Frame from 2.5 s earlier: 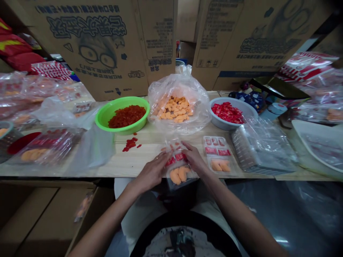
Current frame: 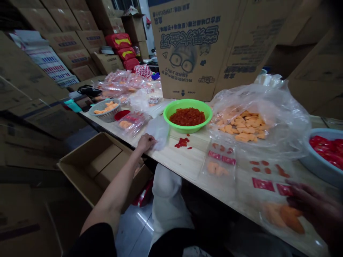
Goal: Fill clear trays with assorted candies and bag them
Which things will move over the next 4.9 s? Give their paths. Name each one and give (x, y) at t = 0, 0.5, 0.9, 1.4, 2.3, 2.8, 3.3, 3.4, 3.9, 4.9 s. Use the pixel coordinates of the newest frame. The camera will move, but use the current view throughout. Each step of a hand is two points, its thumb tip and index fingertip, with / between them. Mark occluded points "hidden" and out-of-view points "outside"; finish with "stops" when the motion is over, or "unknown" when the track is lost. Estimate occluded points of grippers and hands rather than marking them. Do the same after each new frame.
clear tray filled with assorted candies: (274, 195) (190, 178) (160, 176) (166, 162) (161, 160) (168, 168) (219, 171) (235, 171) (280, 192) (308, 195)
small clear packaging bag: (158, 133) (156, 133) (155, 134) (151, 135) (156, 138) (162, 148) (213, 156) (231, 157) (276, 181) (300, 185)
left hand: (156, 141)/(154, 141) (148, 140)/(150, 140) (150, 145)/(153, 142) (149, 146)/(152, 144) (145, 145)/(133, 141) (156, 152)/(156, 149) (219, 168)/(216, 163) (235, 177)/(226, 161) (263, 214)/(274, 208) (277, 212)/(297, 213)
right hand: (280, 183)/(279, 180) (196, 164)/(199, 166) (165, 163)/(163, 160) (172, 153)/(173, 154) (168, 150)/(167, 143) (177, 155)/(178, 141) (235, 161)/(233, 149) (249, 164)/(248, 154) (296, 205)/(295, 194) (294, 226)/(278, 219)

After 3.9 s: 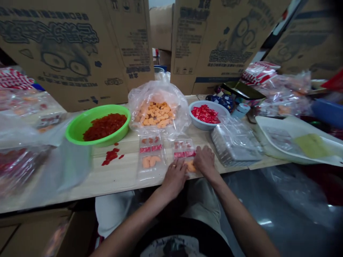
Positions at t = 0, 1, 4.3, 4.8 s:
right hand: (197, 156)/(196, 150) (191, 175)/(184, 177) (236, 135)/(237, 130) (207, 150)/(201, 141)

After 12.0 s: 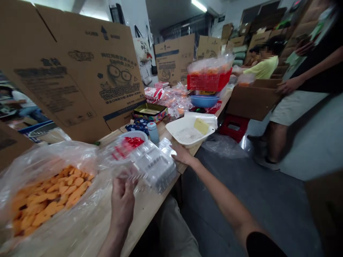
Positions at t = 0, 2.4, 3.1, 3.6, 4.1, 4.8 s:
crumpled clear plastic wrap: (120, 155) (137, 147) stops
few orange candies: hidden hidden hidden hidden (52, 218) outside
few orange candies: hidden hidden hidden hidden (75, 215) outside
left hand: (132, 176)/(129, 174) outside outside (47, 223)/(58, 208) (35, 224)/(41, 215) outside
right hand: (171, 156)/(169, 147) (118, 146)/(121, 138) (111, 235)/(104, 223) (75, 219)/(72, 214) (61, 226)/(66, 221) outside

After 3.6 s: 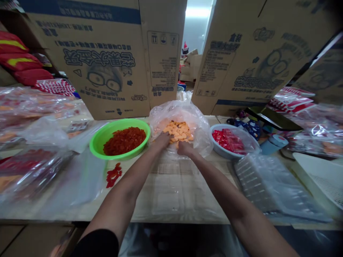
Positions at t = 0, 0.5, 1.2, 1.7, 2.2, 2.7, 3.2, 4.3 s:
few orange candies: hidden (170, 140) (162, 189) (165, 199) (167, 197) (165, 199) stops
few orange candies: hidden (190, 152) (182, 189) (177, 193) (174, 196) (170, 200) (172, 198) (172, 198)
left hand: (169, 141)/(173, 137) (169, 137)/(170, 134) (162, 197)/(162, 186) (166, 197)/(168, 193) (161, 201)/(165, 200) (161, 196)/(165, 195) unknown
right hand: (179, 151)/(178, 147) (190, 153)/(190, 152) (188, 190)/(179, 189) (179, 191)/(174, 187) (182, 205)/(178, 196) (177, 195)/(176, 195) (183, 147)/(182, 143) (217, 209)/(213, 198)

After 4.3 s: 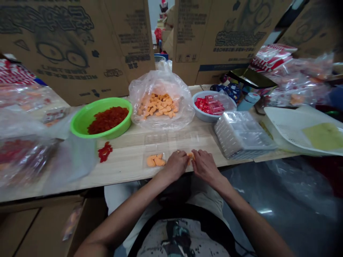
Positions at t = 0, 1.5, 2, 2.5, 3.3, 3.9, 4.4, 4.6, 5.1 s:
small bunch of orange candies: (190, 156) (183, 159) stops
handful of red candies: hidden hidden (92, 128) (104, 150) (142, 141) (143, 141) (142, 142) (140, 139) (143, 138)
few small red candies: hidden (107, 154) (106, 156) (116, 149) (186, 134) (188, 134) (181, 136) (162, 139) (161, 139)
left hand: (188, 161)/(188, 164) (107, 130)/(104, 127) (95, 122)/(96, 119) (103, 153)/(105, 147) (144, 140)/(147, 139) (147, 139)/(147, 138) (147, 140)/(147, 138) (142, 140)/(144, 138) (142, 134)/(145, 134)
right hand: (194, 160)/(192, 154) (155, 160)/(145, 157) (113, 158)/(103, 150) (116, 156)/(112, 150) (185, 133)/(182, 135) (189, 135)/(186, 133) (180, 135)/(179, 134) (165, 141)/(163, 141) (165, 140)/(159, 137)

